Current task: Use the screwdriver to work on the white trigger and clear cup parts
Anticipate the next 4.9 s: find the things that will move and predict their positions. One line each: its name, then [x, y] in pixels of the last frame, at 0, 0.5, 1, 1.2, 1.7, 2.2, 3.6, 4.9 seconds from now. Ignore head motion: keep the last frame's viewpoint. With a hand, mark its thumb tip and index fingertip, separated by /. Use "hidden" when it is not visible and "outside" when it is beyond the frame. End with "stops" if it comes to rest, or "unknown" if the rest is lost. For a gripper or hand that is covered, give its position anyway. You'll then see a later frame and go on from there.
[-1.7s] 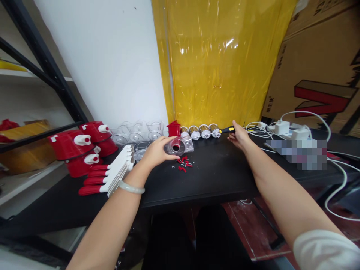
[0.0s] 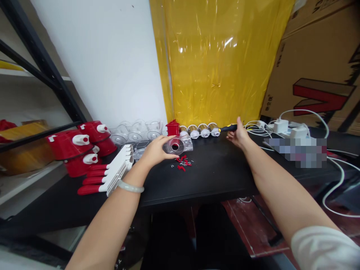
clear plastic grater housing: [175, 146] [175, 148] [175, 146] [176, 148] [175, 146] [175, 147] [176, 145] [169, 134]
small clear plastic cover: [188, 145] [188, 146] [188, 144] [189, 146] [188, 144] [188, 146] [189, 144] [187, 153]
left hand: [178, 157]/[176, 137] [178, 157]/[176, 137] [178, 158]/[176, 138] [178, 157]/[176, 138] [178, 158]/[176, 138] [178, 158]/[176, 138] [178, 157]/[176, 137] [171, 135]/[169, 123]

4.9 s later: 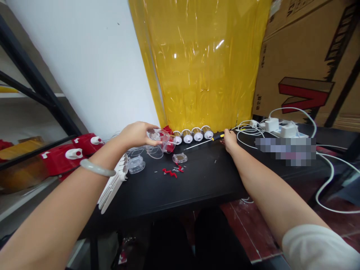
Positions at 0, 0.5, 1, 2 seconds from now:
clear plastic grater housing: [159, 142] [137, 153] [127, 166] [130, 165]
left hand: [161, 143]/[159, 130] [120, 146]/[124, 142] [116, 165]/[123, 166] [126, 172]/[124, 166]

